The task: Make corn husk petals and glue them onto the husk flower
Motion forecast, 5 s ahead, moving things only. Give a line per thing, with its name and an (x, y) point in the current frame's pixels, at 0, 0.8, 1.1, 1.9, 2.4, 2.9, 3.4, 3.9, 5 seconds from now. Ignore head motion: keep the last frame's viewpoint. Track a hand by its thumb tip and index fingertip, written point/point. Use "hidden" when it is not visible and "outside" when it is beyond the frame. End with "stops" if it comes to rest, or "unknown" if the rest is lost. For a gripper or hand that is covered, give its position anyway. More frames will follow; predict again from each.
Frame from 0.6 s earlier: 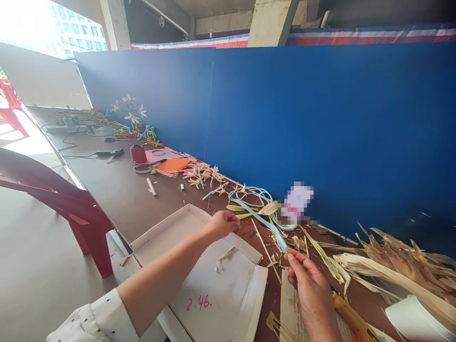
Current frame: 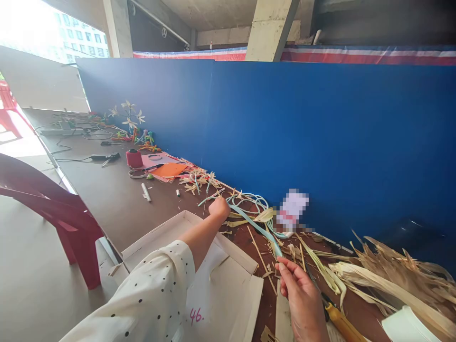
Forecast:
corn husk flower with light blue stem: (248, 219) (262, 205) (287, 235) (309, 256) (288, 252) (287, 254) (270, 233) (271, 235) (277, 240)
left hand: (228, 207)/(225, 205) (262, 201)/(258, 203) (284, 233)/(280, 234) (270, 228)/(270, 225) (290, 254)/(290, 243) (293, 257)/(290, 250) (270, 225)/(272, 223) (274, 229)/(273, 229) (279, 235)/(276, 234)
right hand: (281, 262)/(278, 258) (284, 260)/(280, 256) (293, 261)/(292, 251) (312, 267)/(311, 258) (292, 267)/(289, 255) (287, 266)/(284, 253) (324, 267)/(325, 259) (299, 268)/(298, 276) (269, 266)/(273, 280)

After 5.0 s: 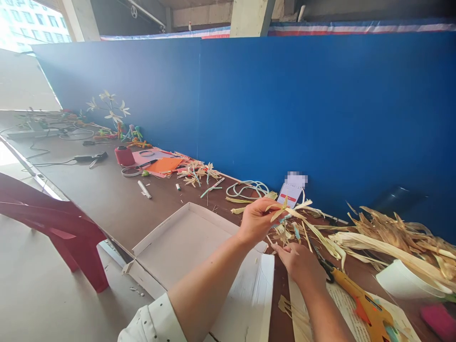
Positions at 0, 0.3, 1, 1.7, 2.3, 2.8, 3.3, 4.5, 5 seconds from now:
corn husk flower with light blue stem: (289, 218) (285, 215) (292, 223) (301, 199) (294, 226) (297, 257) (306, 269) (313, 239) (318, 250)
thin corn husk strip: hidden hidden (317, 234) (387, 216) (360, 215) (346, 230) (324, 238) hidden (349, 245)
left hand: (290, 212)/(286, 213) (291, 210)/(285, 213) (298, 220)/(291, 220) (307, 179)/(301, 185) (302, 204)/(301, 210) (309, 237)/(306, 241) (318, 245)/(305, 248) (311, 233)/(299, 229) (324, 250)/(314, 244)

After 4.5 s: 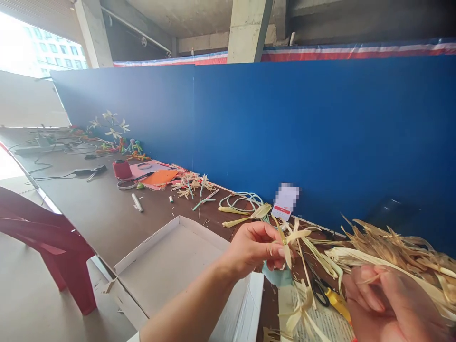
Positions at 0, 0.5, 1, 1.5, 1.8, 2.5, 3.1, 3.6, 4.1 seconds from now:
corn husk flower with light blue stem: (291, 256) (299, 268) (297, 270) (298, 271) (299, 271) (298, 270) (296, 265) (290, 261) (289, 255)
thin corn husk strip: hidden (331, 263) (322, 262) (314, 261) (315, 260) (314, 258) (326, 258) (332, 261) (342, 275)
left hand: (288, 250)/(279, 245) (302, 269)/(296, 262) (298, 270)/(299, 263) (302, 276)/(301, 266) (300, 273)/(302, 263) (299, 272)/(302, 262) (296, 263)/(298, 259) (290, 264)/(292, 255) (286, 253)/(287, 251)

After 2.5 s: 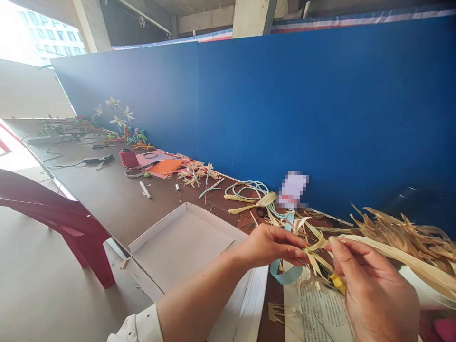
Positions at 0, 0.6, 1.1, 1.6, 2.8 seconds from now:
corn husk flower with light blue stem: (306, 254) (305, 249) (298, 244) (297, 239) (292, 235)
thin corn husk strip: (322, 243) (336, 242) (343, 245) (352, 258) (306, 248)
left hand: (308, 255)/(309, 247) (305, 246)/(306, 243) (300, 247)/(300, 239) (295, 237)/(295, 235) (294, 233)/(293, 231)
right hand: (332, 242)/(336, 240) (348, 242)/(349, 240) (354, 241)/(352, 243) (370, 254)/(358, 254) (320, 252)/(318, 243)

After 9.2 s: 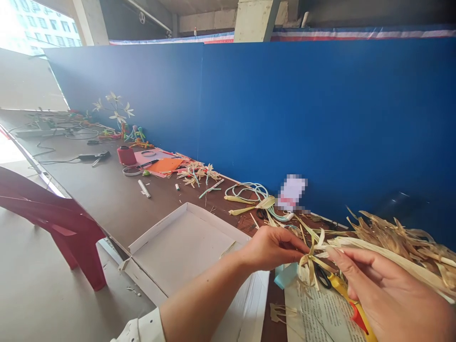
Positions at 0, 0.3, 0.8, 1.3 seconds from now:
right hand: (339, 257)/(338, 252) (329, 252)/(330, 257) (326, 249)/(329, 248) (335, 255)/(337, 256)

